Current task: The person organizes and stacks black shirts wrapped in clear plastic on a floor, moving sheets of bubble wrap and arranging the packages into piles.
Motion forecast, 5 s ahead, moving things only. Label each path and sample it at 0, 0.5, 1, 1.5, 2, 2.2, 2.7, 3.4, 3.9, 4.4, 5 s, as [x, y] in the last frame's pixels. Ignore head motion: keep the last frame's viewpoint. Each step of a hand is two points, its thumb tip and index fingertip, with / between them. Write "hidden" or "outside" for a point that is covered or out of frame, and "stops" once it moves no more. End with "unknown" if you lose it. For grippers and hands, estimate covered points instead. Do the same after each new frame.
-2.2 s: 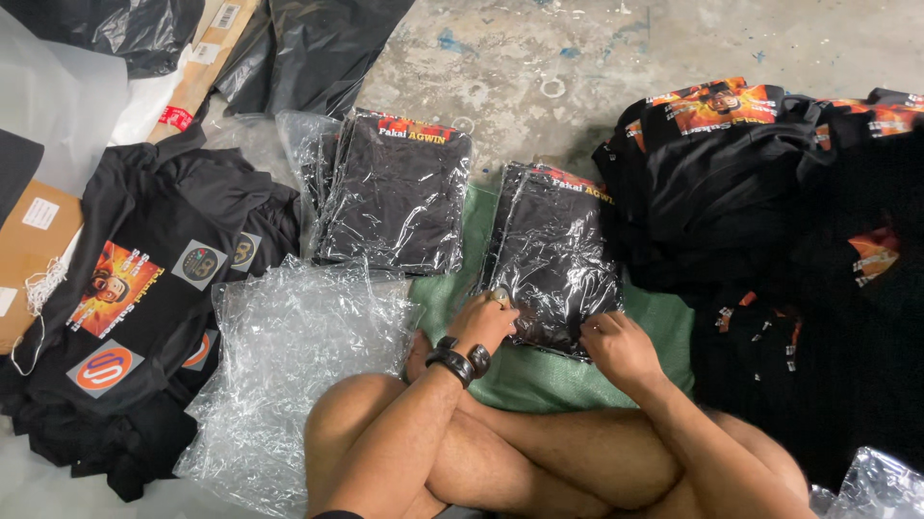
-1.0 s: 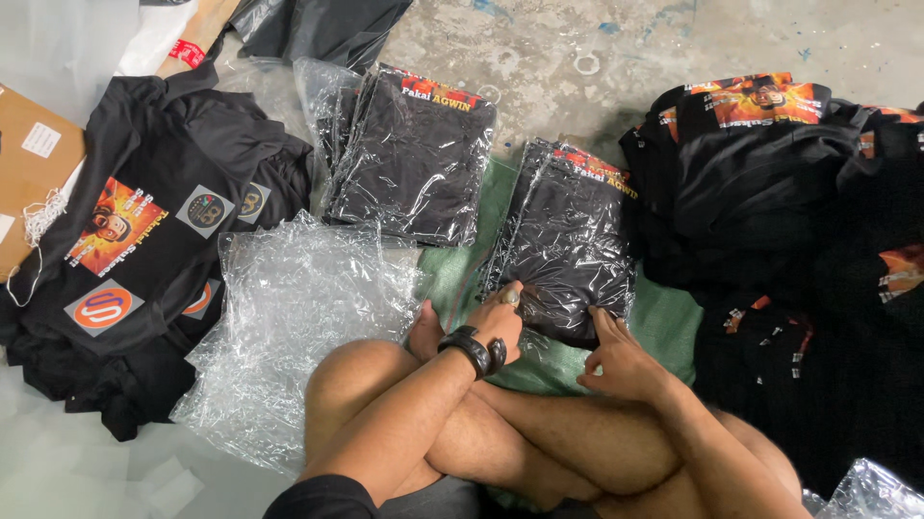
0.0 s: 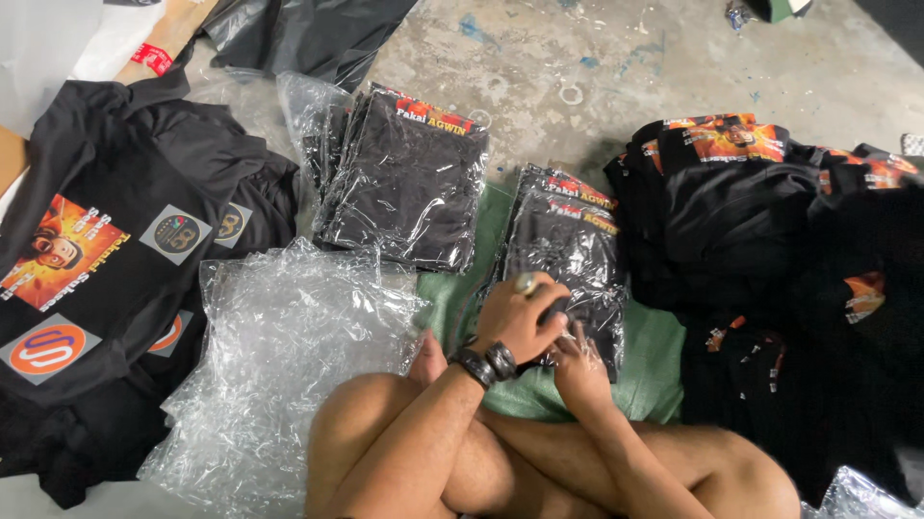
black printed shirt: [566, 281] [566, 403] [705, 270] [734, 194] stops
clear plastic bag: [566, 285] [548, 327] [547, 315] [558, 284] [563, 260] [562, 258] [548, 274] [338, 251] [306, 333] [296, 351] [296, 351]
left hand: [560, 316]/[572, 292] [550, 334]/[552, 291] [538, 321]/[539, 280] [558, 336]/[558, 292] [538, 373]/[541, 329] [531, 322]/[524, 321] [529, 314]/[488, 309] [260, 311]/[244, 310] [252, 348]/[194, 334] [293, 346]/[237, 315] [512, 345]/[515, 319]
right hand: [560, 359]/[546, 341] [593, 490]/[563, 460] [829, 295]/[834, 264] [625, 352]/[623, 326] [593, 376]/[598, 334] [608, 352]/[609, 347] [595, 344]/[627, 330] [597, 312]/[608, 322] [606, 316]/[615, 331] [599, 339]/[602, 332] [583, 359]/[584, 342]

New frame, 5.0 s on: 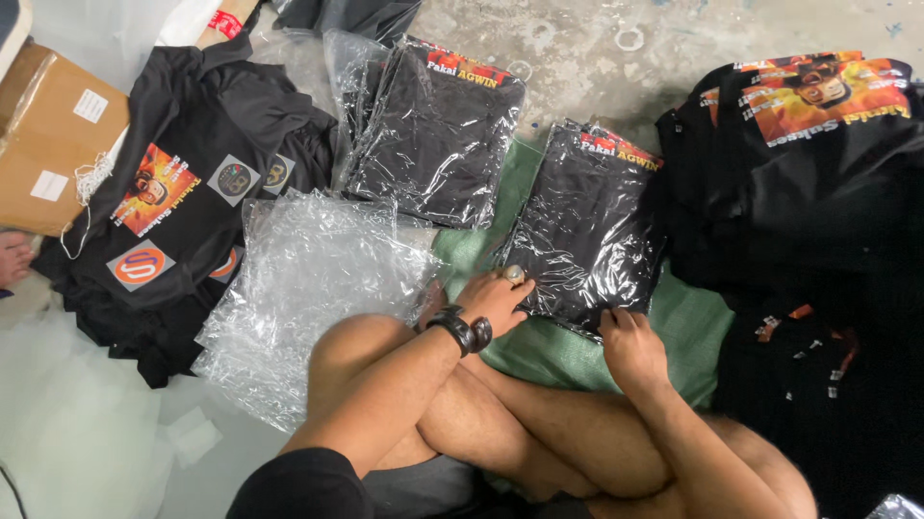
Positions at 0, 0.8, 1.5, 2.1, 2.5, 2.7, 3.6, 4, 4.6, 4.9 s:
black printed shirt: [589, 231] [578, 233] [579, 242] [582, 224] [583, 224] [584, 226] [581, 233] [587, 218] [638, 250] [674, 273]
clear plastic bag: [589, 234] [581, 237] [581, 245] [583, 227] [583, 227] [584, 229] [581, 235] [585, 225] [562, 282] [542, 313]
left hand: [523, 311]/[532, 285] [525, 297]/[516, 304] [526, 303]/[523, 298] [534, 295]/[530, 286] [517, 288]/[510, 300] [524, 291]/[516, 302] [527, 316]/[525, 298] [555, 334]/[553, 310] [546, 292]/[537, 244] [541, 291]/[540, 238]
right hand: [604, 334]/[608, 316] [602, 333]/[612, 331] [594, 360]/[598, 356] [597, 329]/[602, 313] [599, 322]/[607, 322] [599, 330]/[604, 330] [597, 351]/[610, 333] [568, 303]/[569, 272] unknown

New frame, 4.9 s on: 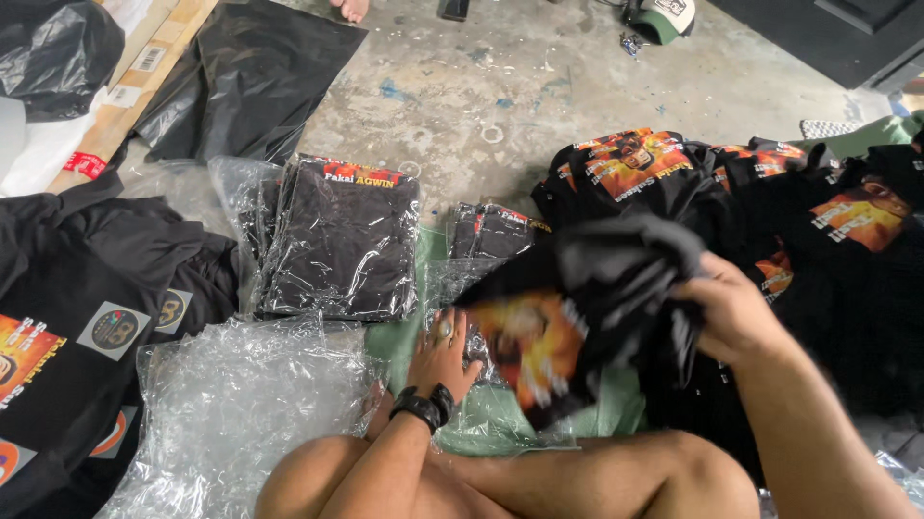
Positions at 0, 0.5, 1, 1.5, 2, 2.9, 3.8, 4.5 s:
black printed shirt: [585, 317] [621, 202] stops
clear plastic bag: [484, 382] [494, 342] [502, 300] [499, 293] [500, 303] [233, 308] [266, 422] [236, 430]
black printed shirt: [502, 238] [502, 238] [502, 238] [502, 238] [502, 238] [502, 238] [502, 238] [513, 288]
clear plastic bag: [502, 238] [502, 238] [502, 238] [502, 238] [502, 238] [502, 238] [502, 238] [512, 294]
left hand: [477, 362]/[464, 313] [467, 339]/[484, 319] [499, 406]/[492, 344] [483, 385]/[477, 371] [462, 349]/[444, 361] [122, 445]/[141, 422] [204, 469]/[179, 449] [475, 359]/[474, 338]
right hand: [664, 299]/[655, 268] [574, 359]/[568, 345] [547, 370]/[551, 324] [566, 378]/[561, 365] [556, 357]/[566, 353] [546, 327]/[559, 337] [550, 343]/[554, 341] [538, 362]/[535, 344]

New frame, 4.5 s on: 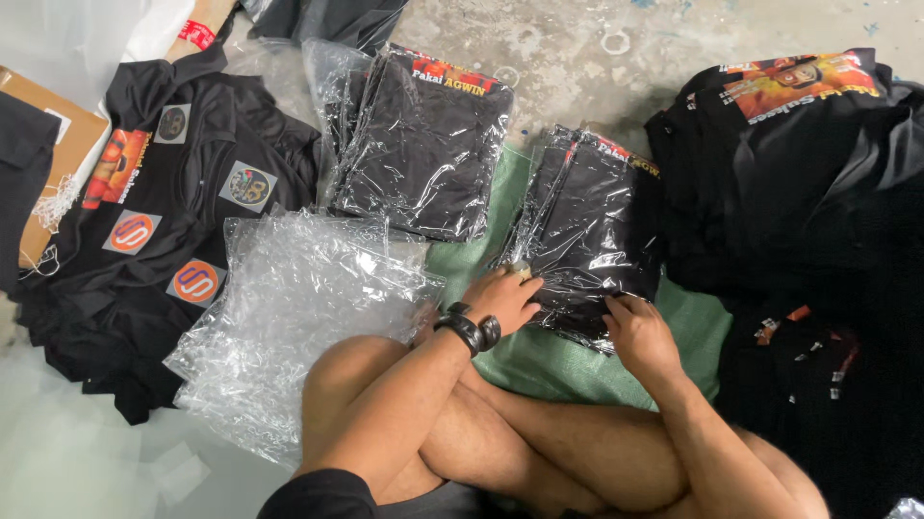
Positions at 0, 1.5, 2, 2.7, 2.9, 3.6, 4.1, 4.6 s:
black printed shirt: [595, 238] [596, 249] [598, 250] [601, 243] [603, 251] [554, 398] [851, 170] [815, 159]
clear plastic bag: [595, 241] [596, 252] [597, 253] [597, 247] [599, 254] [568, 304] [560, 281] [561, 260]
left hand: [535, 301]/[540, 279] [540, 327]/[528, 315] [530, 337]/[519, 305] [565, 294]/[550, 289] [577, 300]/[567, 295] [553, 300]/[551, 253] [535, 281]/[513, 225] [555, 291]/[545, 290]
right hand: [605, 319]/[607, 300] [598, 371]/[605, 370] [616, 368]/[630, 343] [565, 342]/[572, 314] [563, 333]/[574, 278] [605, 444]/[559, 427] outside [612, 363]/[603, 331]

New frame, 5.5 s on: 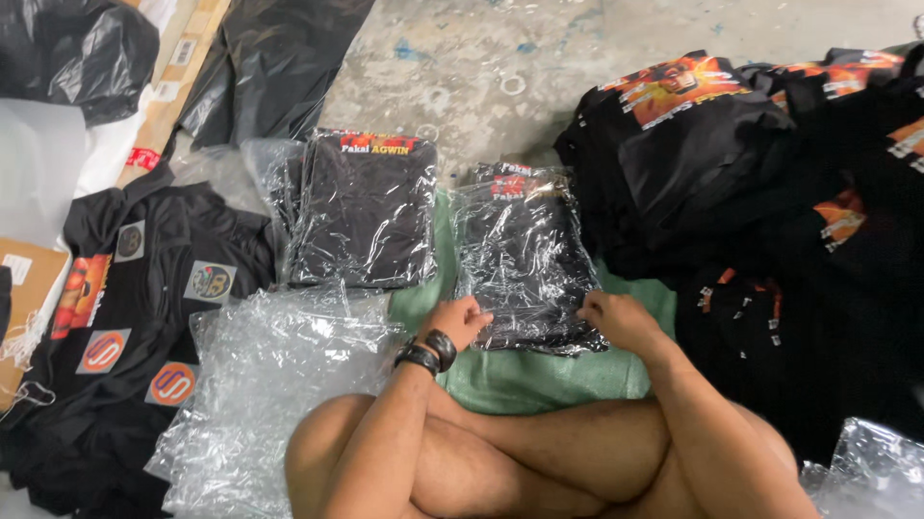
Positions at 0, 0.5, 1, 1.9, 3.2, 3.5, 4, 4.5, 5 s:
clear plastic bag: [523, 262] [520, 268] [518, 244] [296, 350] [279, 388] stops
black printed shirt: [531, 267] [531, 267] [531, 267] [531, 267] [530, 254] [526, 251] [539, 281] [532, 240] [533, 246]
clear plastic bag: [529, 247] [529, 247] [529, 247] [529, 247] [530, 257] [527, 254] [539, 281] [532, 243] [533, 248]
left hand: [488, 320]/[475, 322] [508, 317]/[480, 329] [475, 307]/[464, 291] [279, 441]/[202, 426] [489, 321]/[491, 299] [484, 318]/[488, 301] [520, 327]/[519, 309] [527, 322]/[525, 293] [500, 317]/[497, 304]
right hand: [583, 316]/[589, 313] [580, 314]/[595, 301] [583, 309]/[629, 291] [592, 295]/[607, 289] [557, 335]/[555, 306] [556, 333]/[555, 308] [607, 289]/[598, 281] [535, 337]/[533, 333] [562, 312]/[559, 301]

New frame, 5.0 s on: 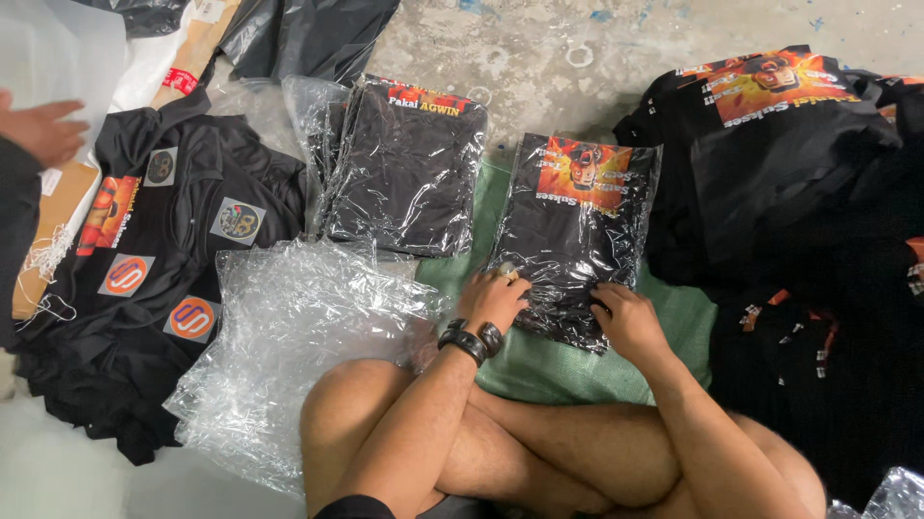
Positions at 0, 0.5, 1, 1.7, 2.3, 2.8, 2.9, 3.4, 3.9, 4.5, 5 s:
black printed shirt: [575, 234] [575, 238] [578, 241] [581, 239] [579, 248] [565, 259] [559, 284] [627, 332] [779, 167] stops
clear plastic bag: [575, 236] [575, 241] [578, 245] [580, 242] [574, 250] [561, 264] [557, 284] [546, 257] [549, 288] [564, 253] [573, 237]
left hand: [528, 302]/[526, 288] [516, 286]/[506, 285] [523, 324]/[519, 323] [525, 312]/[540, 262] [501, 333]/[531, 283] [533, 277]/[530, 249] [534, 285]/[530, 248] [524, 288]/[512, 243] [547, 277]/[552, 257] [547, 330]/[537, 288] [515, 305]/[497, 306]
right hand: [593, 307]/[592, 295] [596, 312]/[601, 311] [588, 360]/[597, 359] [572, 350]/[568, 326] [532, 338]/[532, 312] [555, 324]/[536, 302] [566, 348]/[540, 337] [740, 317]/[737, 292] [729, 297]/[731, 275] [595, 331]/[600, 299] [622, 315]/[624, 314]

